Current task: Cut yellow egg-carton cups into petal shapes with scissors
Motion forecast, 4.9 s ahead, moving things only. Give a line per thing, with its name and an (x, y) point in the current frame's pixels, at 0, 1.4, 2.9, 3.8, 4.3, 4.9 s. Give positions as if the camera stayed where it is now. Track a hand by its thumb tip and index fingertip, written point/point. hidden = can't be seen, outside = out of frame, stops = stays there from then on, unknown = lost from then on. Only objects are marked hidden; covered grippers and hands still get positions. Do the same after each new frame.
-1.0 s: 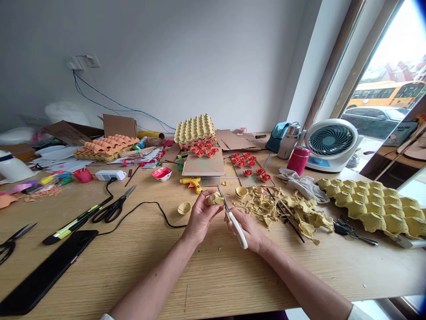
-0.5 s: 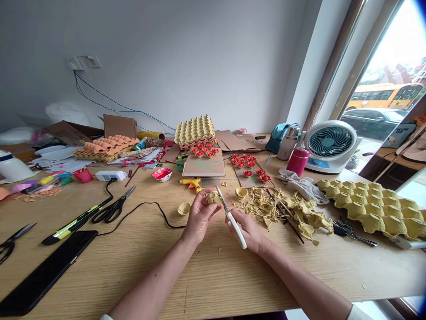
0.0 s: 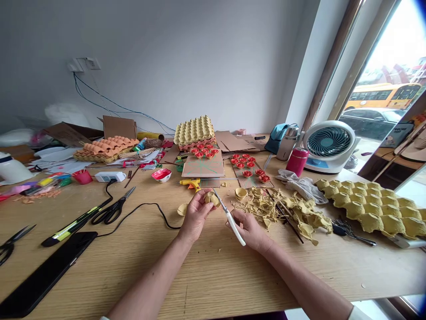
white-handled scissors: (230, 218) (238, 210) (228, 218) stops
yellow egg-carton cup: (212, 199) (222, 212) (216, 208) (219, 209) stops
left hand: (214, 203)/(211, 191) (221, 211)/(225, 203) (216, 207)/(211, 204) (219, 208)/(214, 206) stops
right hand: (225, 223)/(233, 228) (241, 202)/(233, 218) (230, 223)/(233, 222) (228, 226)/(231, 219) (229, 226)/(231, 220) (229, 226)/(234, 226)

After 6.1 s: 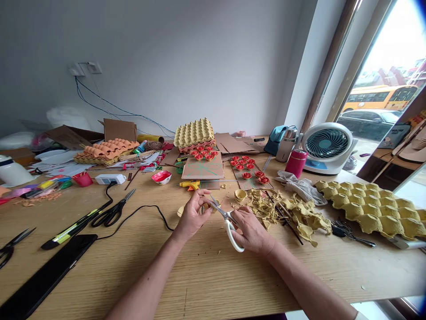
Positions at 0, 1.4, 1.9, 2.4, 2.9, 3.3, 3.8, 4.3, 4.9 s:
white-handled scissors: (228, 221) (240, 202) (243, 200) (237, 204) (232, 213) (228, 220) stops
yellow egg-carton cup: (212, 205) (221, 217) (224, 211) (220, 206) (211, 201) stops
left hand: (215, 209)/(210, 195) (228, 230)/(227, 202) (223, 215)/(223, 200) (223, 213)/(218, 199) (214, 206)/(208, 193) (217, 207)/(211, 194) (219, 209)/(212, 195) (218, 208)/(212, 195) (215, 206)/(209, 193)
right hand: (228, 228)/(234, 230) (230, 215)/(232, 210) (232, 212)/(235, 208) (228, 218)/(232, 214) unknown

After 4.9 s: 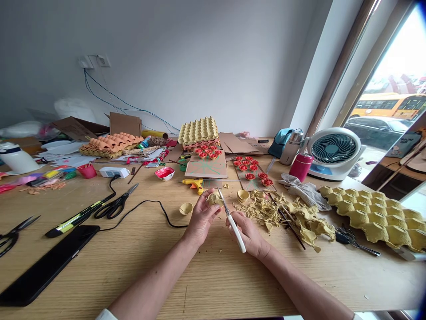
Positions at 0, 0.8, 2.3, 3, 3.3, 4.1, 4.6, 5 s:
yellow egg-carton cup: (215, 199) (213, 198) (218, 207) (219, 208) (221, 209) (223, 210) (220, 207) (216, 205)
left hand: (219, 205)/(213, 192) (216, 203)/(210, 190) (217, 204)/(213, 203) (219, 205)/(214, 202) (222, 207)/(217, 203) (223, 208)/(218, 202) (221, 207)/(216, 198) (220, 207)/(215, 191)
right hand: (228, 224)/(230, 231) (226, 224)/(232, 229) (228, 225)/(237, 229) (230, 226)/(236, 226) (229, 227)/(234, 224) (231, 228)/(235, 224) (231, 228)/(237, 227) (231, 228)/(238, 230)

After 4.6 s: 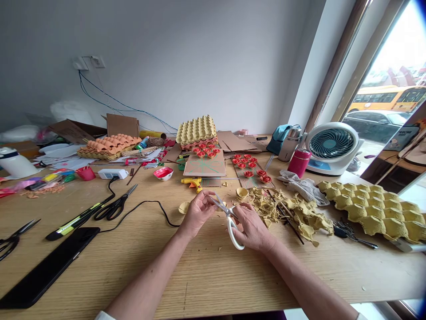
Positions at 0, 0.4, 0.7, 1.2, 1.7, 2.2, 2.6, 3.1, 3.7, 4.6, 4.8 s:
white-handled scissors: (229, 220) (229, 219) (228, 220) (236, 207) (238, 203) (242, 200) (235, 211) (235, 216) (229, 216) stops
yellow egg-carton cup: (218, 205) (214, 203) (212, 204) (217, 207) (221, 217) (225, 208) (213, 198) (213, 199) (213, 200) (215, 202) (216, 202)
left hand: (219, 205)/(214, 196) (218, 205)/(213, 189) (215, 206)/(211, 186) (220, 210)/(217, 193) (232, 227)/(228, 200) (229, 216)/(225, 199) (217, 204)/(212, 190) (217, 204)/(212, 191) (218, 205)/(213, 191) (221, 207)/(215, 196) (222, 207)/(216, 196)
right hand: (230, 226)/(236, 225) (230, 226)/(236, 227) (230, 226)/(236, 228) (231, 215)/(237, 219) (229, 217)/(233, 213) (230, 215)/(235, 209) (234, 210)/(231, 221) (237, 208)/(230, 226) (225, 221)/(225, 226) stops

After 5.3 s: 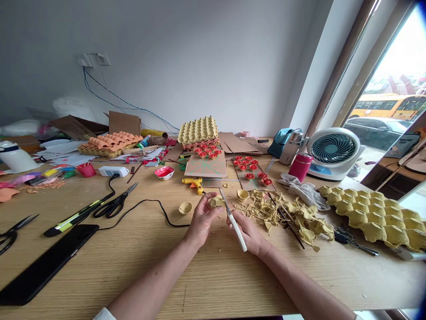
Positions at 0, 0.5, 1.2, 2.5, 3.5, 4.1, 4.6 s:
white-handled scissors: (232, 219) (232, 219) (231, 220) (239, 205) (235, 215) (230, 218) (230, 220)
yellow egg-carton cup: (216, 203) (214, 200) (213, 198) (220, 213) (220, 206) (219, 206) (221, 209)
left hand: (223, 207)/(217, 196) (220, 205)/(214, 193) (217, 203)/(213, 191) (225, 213)/(226, 203) (219, 205)/(215, 203) (219, 205)/(214, 199) (221, 207)/(217, 199)
right hand: (228, 223)/(231, 228) (228, 223)/(232, 230) (227, 224)/(233, 231) (234, 216)/(234, 219) (230, 219)/(237, 227) (232, 222)/(236, 224) (230, 224)/(234, 223)

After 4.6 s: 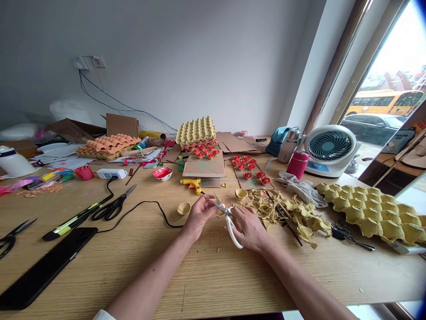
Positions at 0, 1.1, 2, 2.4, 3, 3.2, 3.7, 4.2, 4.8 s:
white-handled scissors: (228, 220) (228, 220) (228, 221) (231, 213) (235, 204) (241, 199) (238, 203) (232, 221) (227, 218)
yellow egg-carton cup: (219, 209) (220, 209) (213, 205) (215, 205) (220, 217) (222, 215) (221, 208) (210, 198) (210, 198)
left hand: (219, 206)/(215, 198) (219, 206)/(215, 195) (216, 207)/(213, 189) (214, 206)/(212, 190) (229, 226)/(227, 202) (231, 226)/(227, 200) (225, 213)/(221, 198) (215, 204)/(210, 190) (216, 205)/(211, 191)
right hand: (229, 223)/(232, 222) (230, 227)/(232, 224) (229, 227)/(235, 229) (229, 219)/(236, 224) (227, 219)/(232, 215) (231, 212)/(234, 209) (227, 217)/(232, 211) (234, 210)/(227, 229) (223, 222)/(226, 229)

